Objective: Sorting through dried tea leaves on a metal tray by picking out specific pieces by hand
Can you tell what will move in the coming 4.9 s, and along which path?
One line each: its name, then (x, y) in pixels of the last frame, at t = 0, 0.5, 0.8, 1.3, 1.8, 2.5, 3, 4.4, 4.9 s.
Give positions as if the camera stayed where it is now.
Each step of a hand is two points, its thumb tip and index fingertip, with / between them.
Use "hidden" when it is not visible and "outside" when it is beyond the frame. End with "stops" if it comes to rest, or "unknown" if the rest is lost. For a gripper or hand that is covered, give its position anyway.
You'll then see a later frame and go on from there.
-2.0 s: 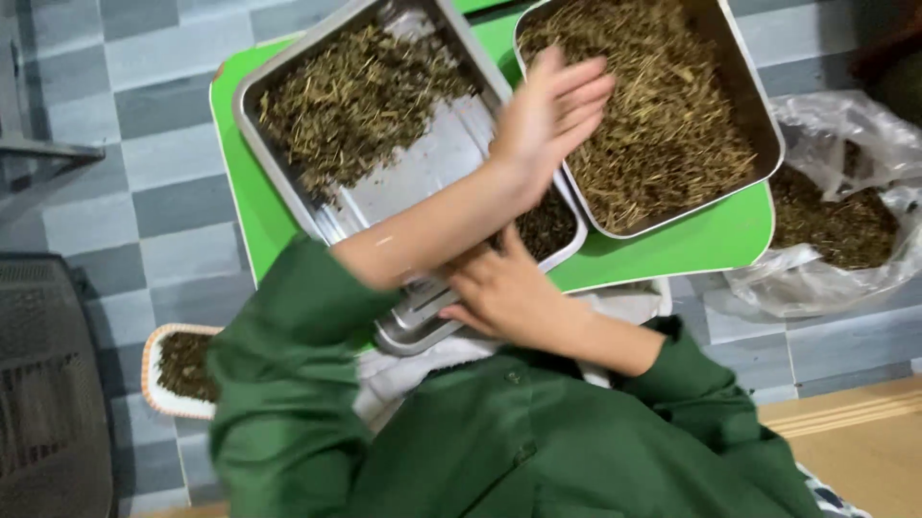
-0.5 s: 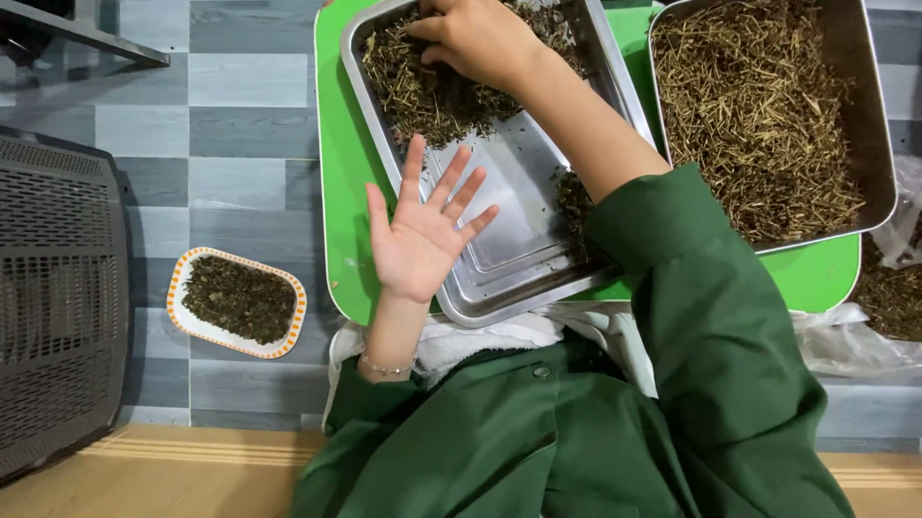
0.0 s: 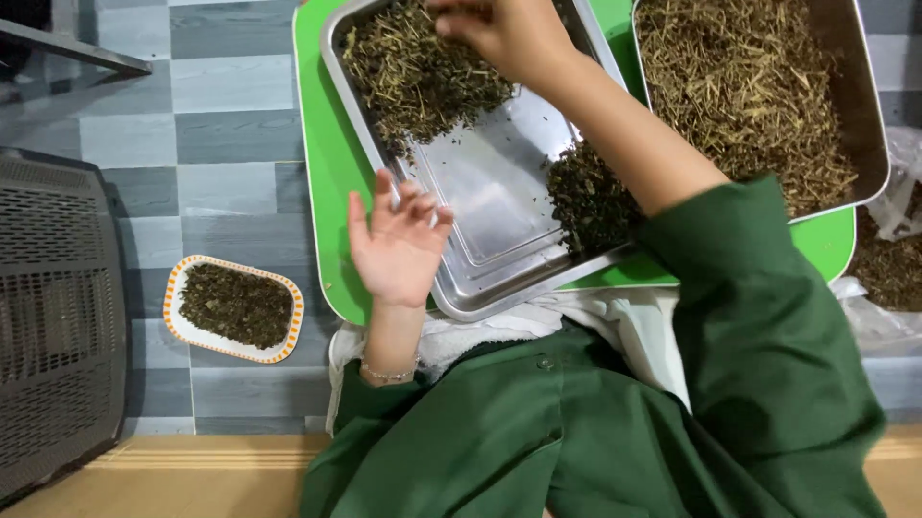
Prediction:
small clump of dried tea leaves: (458, 26) (451, 187) (465, 184) stops
left hand: (351, 197)/(385, 178) (378, 197)/(381, 183) (429, 181)/(429, 167) (457, 189)/(454, 173) (451, 184)/(455, 168) (453, 179)/(447, 176) (456, 177)/(453, 178) (422, 150)/(477, 132) (359, 153)/(374, 129)
right hand: (441, 47)/(434, 17) (453, 173)/(459, 173) (490, 182)/(483, 173) (493, 221)/(492, 220) (497, 157)/(484, 141) (497, 136)/(497, 133) (486, 142)/(492, 139) (478, 189)/(474, 186) (493, 189)/(490, 186)

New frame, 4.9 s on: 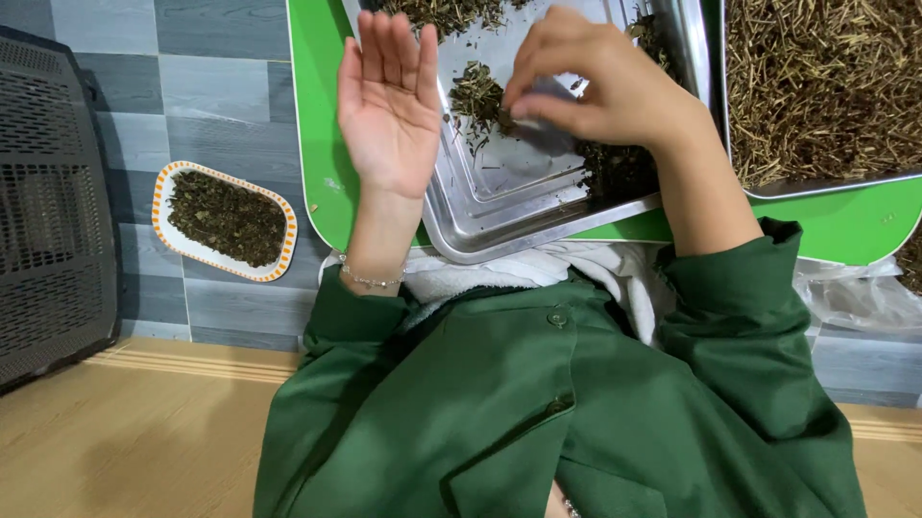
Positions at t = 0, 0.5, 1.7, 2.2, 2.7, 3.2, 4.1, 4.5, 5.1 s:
left hand: (352, 52)/(370, 19) (365, 51)/(384, 32) (365, 50)/(388, 28) (367, 49)/(396, 28) (411, 47)/(460, 20) (415, 48)/(463, 25) stops
right hand: (510, 114)/(507, 110) (497, 122)/(492, 122) (485, 133)/(488, 138) (494, 124)/(488, 123) (512, 150)/(521, 131) (506, 152)/(510, 155) (527, 151)/(517, 150) (508, 181)/(507, 180) (466, 67)/(455, 59)

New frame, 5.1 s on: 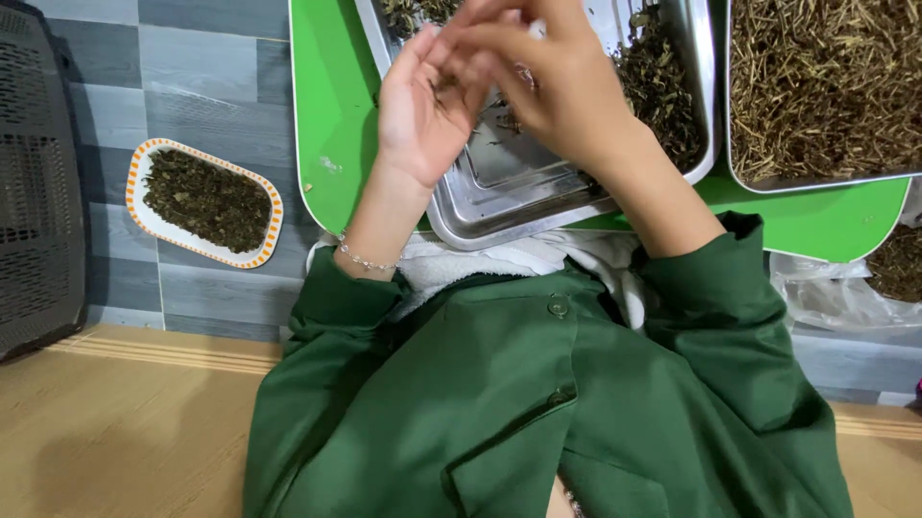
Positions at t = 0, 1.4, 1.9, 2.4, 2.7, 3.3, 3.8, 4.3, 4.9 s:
small bunch of tan tea stems: (441, 92) (437, 89) (461, 103) (430, 88) (437, 93) (430, 90) (413, 87) (458, 104) hidden
left hand: (428, 29)/(470, 11) (413, 34)/(456, 6) (454, 42)/(506, 32) (406, 34)/(445, 1) (423, 35)/(470, 13) (411, 34)/(454, 4) (382, 37)/outside (466, 47)/(512, 40) (485, 59)/(494, 46)
right hand: (482, 48)/(472, 39) (514, 129)/(509, 126) (487, 102)/(481, 90) (500, 146)/(499, 145) (492, 131)/(493, 134) (530, 83)/(517, 64) (486, 94)/(488, 86) (520, 35)/(525, 33) (496, 63)/(521, 68)

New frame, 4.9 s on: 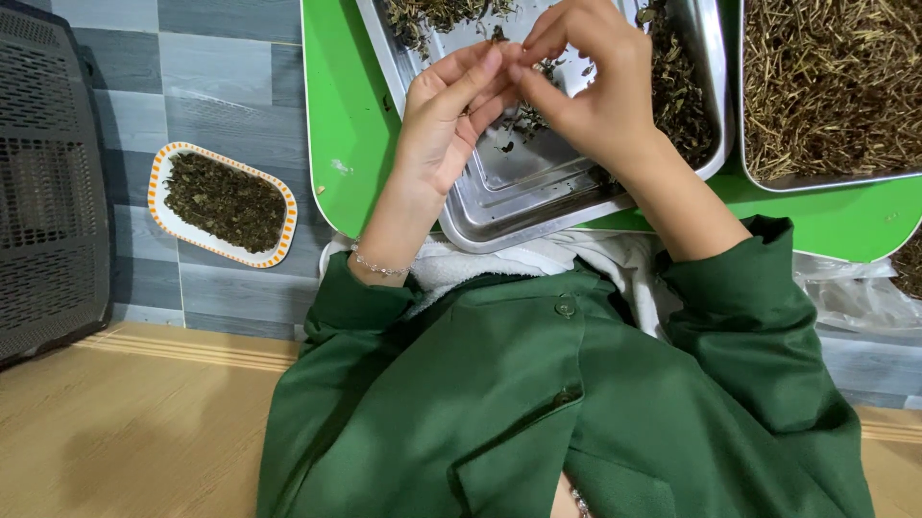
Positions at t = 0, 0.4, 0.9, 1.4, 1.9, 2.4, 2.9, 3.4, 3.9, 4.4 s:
left hand: (493, 60)/(502, 47) (508, 78)/(519, 61) (526, 90)/(533, 83) (536, 111)/(541, 102) (468, 66)/(487, 49) (437, 47)/(483, 40) (431, 39)/(455, 71) (434, 47)/(463, 60) (439, 50)/(462, 64) (440, 52)/(462, 69)
right hand: (503, 64)/(528, 69) (516, 44)/(523, 51) (592, 29)/(587, 19) (556, 35)/(553, 46) (595, 60)/(594, 28) (550, 87)/(542, 69) (595, 52)/(586, 23) (607, 43)/(593, 27) (581, 58)/(575, 41) (568, 75)/(556, 64)

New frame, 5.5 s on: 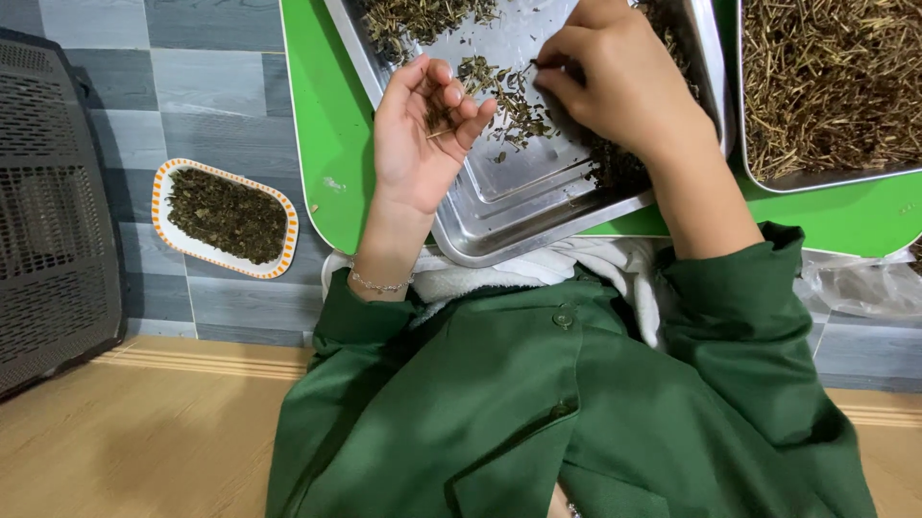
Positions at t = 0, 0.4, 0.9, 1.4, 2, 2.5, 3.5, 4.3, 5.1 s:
small bunch of tan tea stems: (438, 121) (436, 120) (438, 121) (439, 119) (454, 115) (433, 106) (439, 111) (442, 109) (475, 120)
left hand: (423, 63)/(444, 80) (420, 64)/(444, 80) (422, 62)/(445, 78) (423, 61)/(446, 78) (445, 63)/(491, 46) (412, 65)/(430, 55) (424, 64)/(457, 43) (427, 66)/(457, 50) (466, 69)/(520, 64)
right hand: (545, 71)/(547, 62) (586, 60)/(579, 46) (591, 48)/(591, 49) (563, 81)/(549, 84) (549, 37)/(535, 26) (544, 57)/(548, 54) (546, 119)/(543, 107) (541, 113)/(547, 107) (561, 40)/(552, 41)

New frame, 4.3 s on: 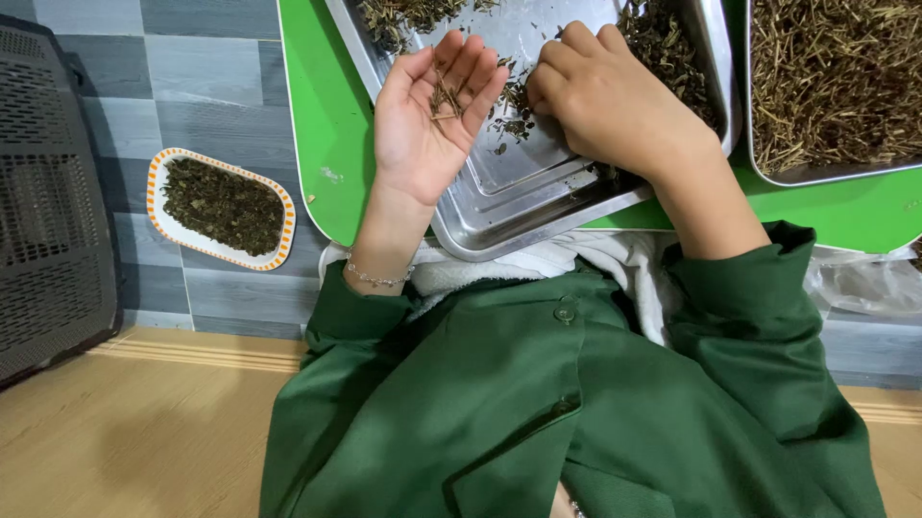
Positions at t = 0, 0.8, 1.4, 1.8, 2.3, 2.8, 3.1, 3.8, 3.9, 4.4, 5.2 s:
small bunch of tan tea stems: (444, 101) (478, 113) (429, 105) (435, 110) (433, 108) (436, 111) (455, 104) stops
left hand: (428, 56)/(460, 40) (469, 60)/(524, 55) (410, 48)/(411, 84) (412, 49)/(413, 85) (412, 46)/(415, 81) (416, 47)/(418, 81) (439, 52)/(490, 42) (429, 57)/(476, 34) (426, 57)/(466, 36) (420, 55)/(453, 41) (426, 54)/(477, 29)
right hand: (544, 106)/(551, 100) (567, 31)/(558, 31) (518, 124)/(519, 119) (555, 114)/(534, 108) (526, 118)/(522, 117) (539, 111)/(526, 105) (527, 113)/(521, 111) (525, 127)/(522, 115) (525, 143)/(518, 130) (518, 138)/(518, 133) (533, 92)/(530, 89)

